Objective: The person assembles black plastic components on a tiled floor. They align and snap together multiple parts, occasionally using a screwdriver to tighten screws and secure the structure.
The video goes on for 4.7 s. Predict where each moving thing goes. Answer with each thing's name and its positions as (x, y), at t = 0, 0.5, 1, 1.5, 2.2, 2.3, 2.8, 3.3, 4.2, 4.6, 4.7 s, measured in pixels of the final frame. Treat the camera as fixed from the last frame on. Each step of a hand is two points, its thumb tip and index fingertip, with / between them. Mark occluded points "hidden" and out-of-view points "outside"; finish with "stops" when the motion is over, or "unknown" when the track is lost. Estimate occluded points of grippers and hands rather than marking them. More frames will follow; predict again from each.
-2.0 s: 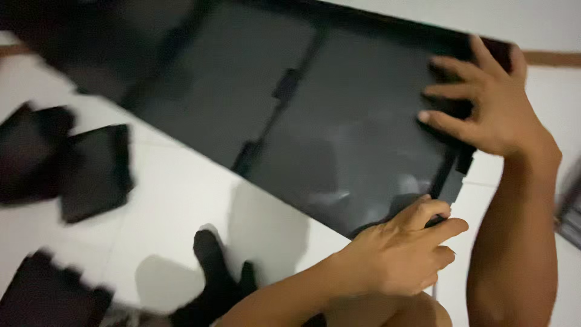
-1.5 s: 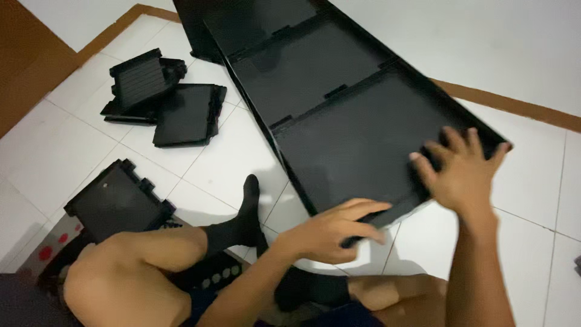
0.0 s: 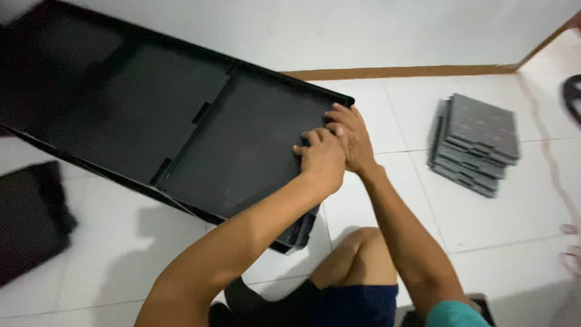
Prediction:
black plastic cabinet frame: (172, 123) (166, 143) (214, 119) (255, 111) (287, 106) (275, 109) (213, 103) (292, 90) (277, 101) (299, 100) (305, 99)
screwdriver with brown handle: hidden hidden (392, 241) (392, 241) (389, 227) (390, 203) (370, 97) (376, 94) (374, 103) (371, 109) (370, 108)
left hand: (333, 165)/(331, 127) (341, 169)/(338, 124) (331, 173)/(331, 134) (332, 164)/(322, 126) (348, 149)/(339, 113) (344, 148)/(335, 116) (345, 142)/(330, 109) (349, 108)/(346, 71) (350, 96)/(355, 80) (349, 103)/(352, 79) (351, 103)/(353, 77)
right hand: (336, 126)/(326, 126) (327, 133)/(320, 124) (339, 131)/(331, 125) (335, 142)/(333, 126) (385, 227)/(386, 222) (383, 207)/(382, 197) (357, 106)/(353, 96) (352, 107)/(352, 88) (354, 109)/(344, 96) stops

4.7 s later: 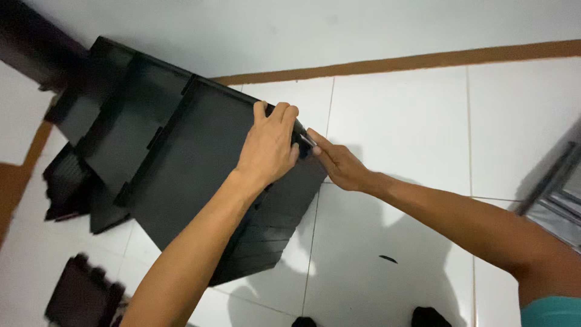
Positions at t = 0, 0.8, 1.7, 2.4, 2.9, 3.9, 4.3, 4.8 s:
black plastic cabinet frame: (191, 159) (210, 148) (214, 154) (217, 160) (216, 172) (220, 160) stops
screwdriver with brown handle: (327, 154) (335, 165) (309, 203) (292, 204) (290, 203) (300, 205) (375, 235) (369, 223)
left hand: (293, 148)/(293, 115) (298, 144)/(300, 106) (263, 206)/(255, 153) (257, 217)/(243, 166) (245, 232)/(237, 182) (262, 203)/(248, 158) stops
right hand: (316, 148)/(307, 127) (320, 147)/(310, 129) (294, 201)/(292, 197) (278, 203)/(278, 213) (279, 204)/(281, 217) (289, 207)/(293, 211) (362, 242)/(347, 236) (278, 209)/(272, 197)

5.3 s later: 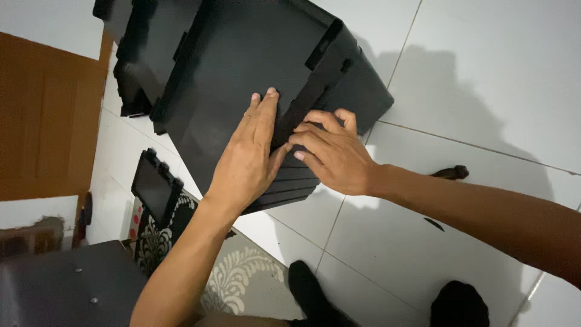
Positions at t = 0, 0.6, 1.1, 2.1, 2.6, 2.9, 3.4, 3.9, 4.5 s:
black plastic cabinet frame: (245, 86) (238, 88) (234, 92) (230, 93) (226, 92) (225, 89) (230, 89) (219, 84) (216, 77)
left hand: (286, 148)/(273, 96) (285, 154)/(273, 95) (275, 173)/(259, 115) (274, 174)/(257, 116) (273, 175)/(258, 117) (273, 173)/(259, 113) (279, 163)/(264, 107) (282, 158)/(267, 102) (298, 139)/(289, 76)
right hand: (299, 155)/(292, 143) (296, 143)/(298, 143) (292, 155)/(301, 144) (285, 159)/(296, 143) (286, 161)/(297, 143) (289, 154)/(298, 141) (291, 151)/(298, 138) (296, 155)/(298, 132) (334, 85)/(349, 44)

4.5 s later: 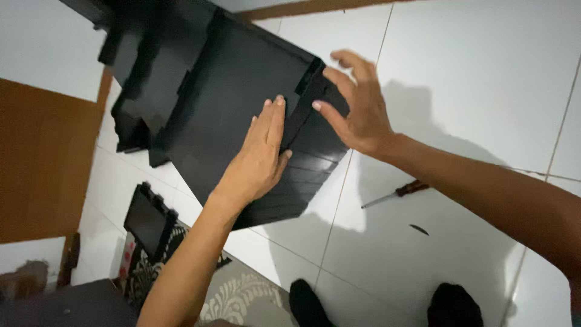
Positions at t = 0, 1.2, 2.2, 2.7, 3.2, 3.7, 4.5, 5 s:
black plastic cabinet frame: (218, 104) (240, 90) (238, 79) (237, 83) (226, 95) (216, 99) (218, 111) (218, 111)
left hand: (288, 153)/(278, 101) (313, 120)/(310, 62) (314, 114)/(310, 62) (315, 115)/(302, 60) (311, 114)/(297, 85) (303, 124)/(293, 81) (268, 184)/(250, 143) (268, 189)/(252, 153)
right hand: (315, 107)/(323, 74) (317, 107)/(331, 61) (317, 108)/(330, 61) (292, 60)/(297, 23) (231, 59)/(243, 15) (249, 59)/(255, 13) (205, 144)/(205, 96) (202, 154)/(202, 112)

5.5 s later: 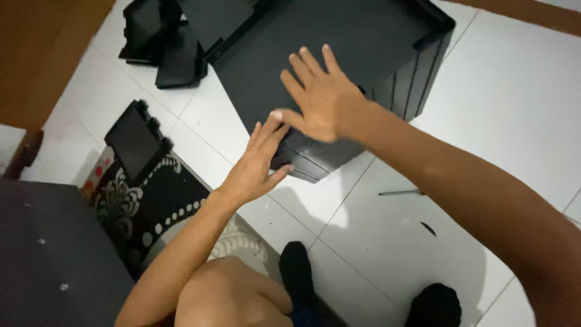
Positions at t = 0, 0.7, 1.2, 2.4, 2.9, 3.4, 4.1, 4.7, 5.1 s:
black plastic cabinet frame: (313, 55) (301, 45) (287, 24) (224, 75) (229, 86) (231, 94) (260, 100) (280, 106) (254, 106)
left hand: (292, 169)/(286, 125) (294, 171)/(279, 127) (291, 162)/(259, 124) (154, 199)/(147, 187) (149, 192)/(130, 194) (145, 194)/(134, 187) (120, 172)/(106, 150) (116, 148)/(97, 128) (236, 202)/(220, 169)
right hand: (279, 113)/(288, 69) (225, 139)/(235, 85) (284, 96)/(297, 53) (252, 209)/(262, 160) (274, 132)/(246, 96) (272, 140)/(261, 111) (239, 185)/(245, 183) (202, 214)/(205, 206) (249, 194)/(231, 184)

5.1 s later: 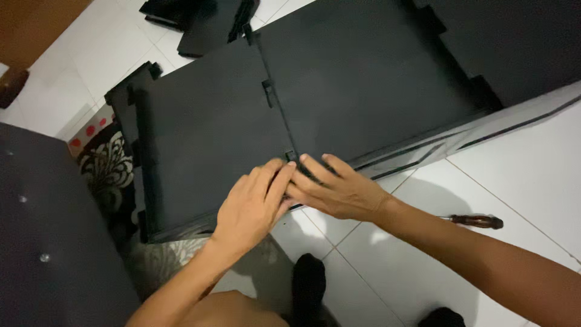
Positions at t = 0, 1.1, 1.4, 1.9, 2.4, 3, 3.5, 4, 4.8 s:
black plastic cabinet frame: (340, 100) (380, 86) (379, 87) (375, 84) (400, 84) (419, 81) (403, 85) (375, 99) (354, 83)
left hand: (296, 202)/(289, 162) (289, 137)/(282, 116) (289, 138)/(280, 122) (289, 143)/(284, 122) (316, 142)/(305, 106) (371, 134)/(376, 107) (344, 142)/(354, 109) (314, 144)/(303, 116) (294, 142)/(272, 111)
right hand: (304, 195)/(289, 180) (406, 137)/(412, 115) (402, 138)/(415, 116) (411, 142)/(420, 113) (474, 149)/(476, 111) (469, 139)/(480, 107) (459, 149)/(476, 106) (426, 146)/(428, 134) (352, 129)/(357, 106)

